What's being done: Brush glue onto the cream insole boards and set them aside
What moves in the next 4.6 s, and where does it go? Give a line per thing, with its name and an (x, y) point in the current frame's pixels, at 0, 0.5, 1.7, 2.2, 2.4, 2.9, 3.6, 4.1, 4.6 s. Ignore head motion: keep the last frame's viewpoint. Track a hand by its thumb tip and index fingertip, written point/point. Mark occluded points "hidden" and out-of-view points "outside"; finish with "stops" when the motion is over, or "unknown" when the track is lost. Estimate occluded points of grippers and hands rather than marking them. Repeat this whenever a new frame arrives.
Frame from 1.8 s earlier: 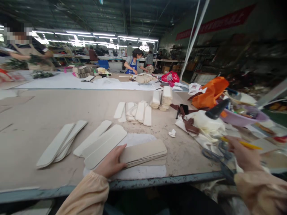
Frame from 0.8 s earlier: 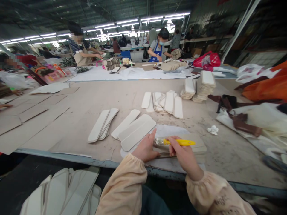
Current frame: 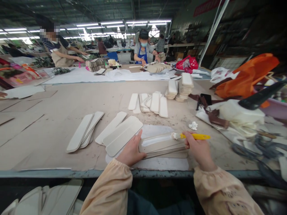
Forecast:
yellow glue brush: (191, 137) (184, 139) (199, 138) (193, 137) (179, 143) (164, 147) (190, 141) (209, 141) (203, 134)
cream insole board: (125, 137) (125, 137) (125, 137) (125, 137) (125, 137) (125, 137) (125, 137) (128, 132) (154, 131)
left hand: (145, 155)/(142, 130) (145, 155)/(142, 130) (145, 153)/(144, 132) (145, 153)/(144, 132) (145, 154)/(144, 131) (147, 157)/(142, 130) (136, 147)/(132, 131) (124, 144)/(124, 143) (135, 134)/(137, 135)
right hand: (185, 132)/(183, 137) (178, 134)/(175, 138) (192, 133)/(191, 138) (188, 133)/(187, 133) (173, 142)/(171, 142) (159, 141)/(156, 144) (183, 135)/(177, 137) (203, 134)/(195, 134) (196, 135)/(196, 130)

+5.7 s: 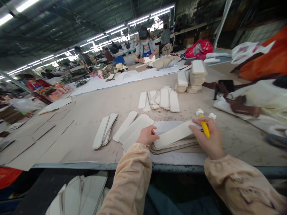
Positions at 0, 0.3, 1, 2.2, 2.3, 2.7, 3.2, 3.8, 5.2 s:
yellow glue brush: (204, 124) (203, 123) (198, 125) (198, 131) (205, 128) (213, 123) (218, 105) (197, 108) (205, 109)
cream insole board: (175, 134) (176, 135) (175, 135) (178, 136) (178, 136) (182, 134) (207, 139) (183, 131) (191, 139)
beige backing piece: (176, 141) (176, 141) (176, 141) (175, 140) (176, 139) (179, 137) (198, 142) (183, 135) (190, 141)
left hand: (159, 138)/(157, 130) (158, 138)/(157, 130) (157, 137)/(157, 132) (156, 137)/(157, 136) (156, 138)/(157, 136) (159, 140)/(159, 139) (190, 153)/(197, 157) (183, 143)/(191, 146) (196, 162)/(200, 156)
right hand: (191, 126)/(199, 120) (191, 126)/(197, 121) (190, 128)/(193, 123) (190, 132)/(192, 129) (196, 129)/(199, 126) (198, 126)/(205, 120) (204, 105)/(215, 101) (183, 108)/(194, 107) (191, 109)/(203, 107)

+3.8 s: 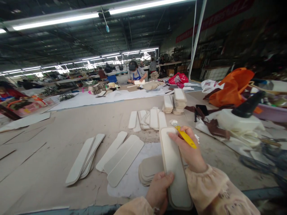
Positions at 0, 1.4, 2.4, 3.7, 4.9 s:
yellow glue brush: (183, 134) (190, 136) (194, 136) (197, 139) (165, 162)
cream insole board: (174, 166) (181, 172) (178, 168) (134, 118) (134, 122)
beige backing piece: (174, 166) (181, 172) (178, 168) (134, 118) (134, 122)
left hand: (174, 173)/(183, 175) (190, 198)/(192, 188) (184, 193)/(184, 187) (135, 113)/(136, 116) (154, 187)/(145, 151)
right hand: (172, 135)/(181, 133) (178, 135)/(188, 133) (181, 140)/(192, 135) (188, 136)/(190, 135) (159, 158)/(159, 167)

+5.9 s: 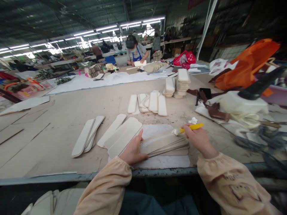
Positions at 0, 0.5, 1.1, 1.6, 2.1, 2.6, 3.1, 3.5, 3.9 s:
yellow glue brush: (188, 129) (162, 140) (181, 134) (193, 130) (178, 138) (172, 146) (169, 144) (170, 140) (171, 137)
right hand: (185, 127)/(184, 132) (158, 137)/(156, 143) (177, 131)/(181, 141) (189, 128)/(187, 129) (173, 138)/(170, 137) (168, 143)/(165, 144) (164, 140)/(162, 146) (167, 137)/(167, 144) (168, 134)/(166, 139)

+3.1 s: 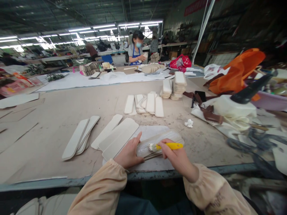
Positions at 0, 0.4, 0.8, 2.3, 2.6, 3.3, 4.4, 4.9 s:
yellow glue brush: (167, 146) (168, 142) (169, 139) (168, 138) (154, 143) hidden (197, 128) (191, 127)
cream insole board: (121, 140) (121, 140) (121, 140) (121, 140) (121, 140) (121, 140) (124, 134) (182, 149)
left hand: (144, 160)/(142, 132) (144, 160)/(142, 133) (145, 161)/(142, 132) (144, 163)/(139, 131) (145, 163)/(139, 130) (135, 149)/(132, 133) (118, 140)/(119, 142) (148, 138)/(149, 142)
right hand: (162, 142)/(160, 148) (165, 139)/(165, 146) (166, 135)/(164, 140) (164, 135)/(162, 140) (149, 140)/(149, 146) unknown

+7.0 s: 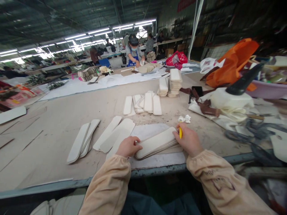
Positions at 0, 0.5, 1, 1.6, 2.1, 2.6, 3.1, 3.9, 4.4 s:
yellow glue brush: (181, 128) (164, 140) (180, 129) (201, 117) (194, 121) (193, 122) (193, 121) stops
cream insole board: (156, 142) (155, 144) (157, 142) (170, 148) (175, 156) (175, 155) (177, 156) (180, 155) (180, 156)
beige backing piece: (157, 146) (157, 146) (157, 144) (172, 147) (177, 155) (177, 155) (178, 156) (182, 155) (182, 156)
left hand: (141, 147)/(140, 144) (140, 147)/(139, 143) (139, 147)/(139, 145) (158, 162)/(159, 156) (173, 156)/(174, 160) (173, 156)/(174, 161) (175, 157)/(177, 162) (183, 178)/(188, 178) (182, 176)/(188, 179)
right hand: (176, 132)/(176, 129) (162, 141)/(162, 140) (174, 132)/(176, 130) (187, 118)/(197, 116) (179, 124)/(189, 121) (178, 123)/(189, 121) (179, 122)/(188, 121) (181, 121)/(191, 119) (181, 121)/(190, 119)

